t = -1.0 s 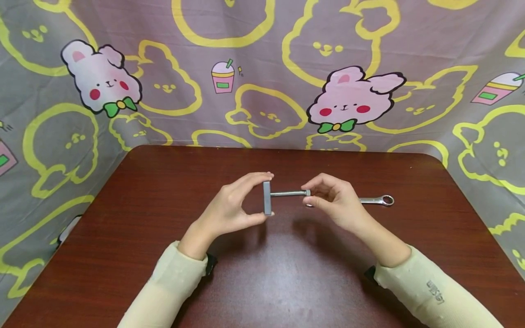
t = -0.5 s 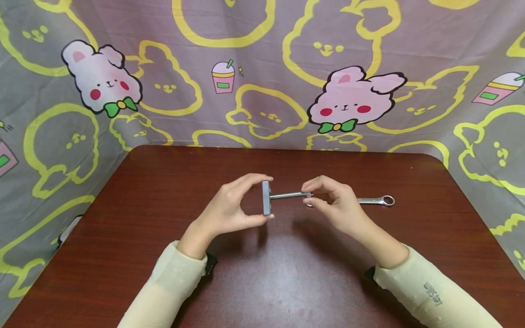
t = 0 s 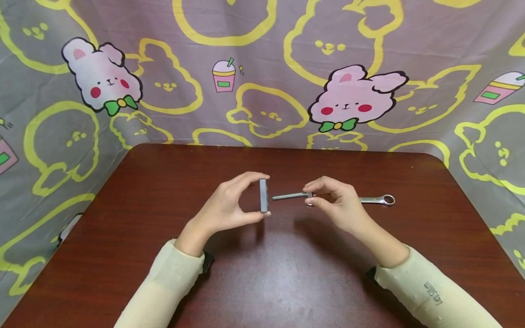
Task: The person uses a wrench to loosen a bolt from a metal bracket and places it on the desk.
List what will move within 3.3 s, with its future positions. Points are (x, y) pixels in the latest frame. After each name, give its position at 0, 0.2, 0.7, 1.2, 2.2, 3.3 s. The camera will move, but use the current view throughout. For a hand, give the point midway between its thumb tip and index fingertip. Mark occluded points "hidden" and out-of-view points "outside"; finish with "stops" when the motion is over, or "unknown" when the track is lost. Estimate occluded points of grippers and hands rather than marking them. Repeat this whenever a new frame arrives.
gray metal bracket with holes: (263, 196) (263, 195) (260, 190) (258, 191) (254, 199) (240, 197)
long steel bolt: (293, 196) (293, 195) (292, 193) (286, 195) (277, 205) (278, 205)
left hand: (267, 197) (266, 197) (263, 192) (259, 195) (255, 201) (234, 198)
right hand: (306, 198) (307, 198) (303, 194) (294, 195) (285, 203) (287, 205)

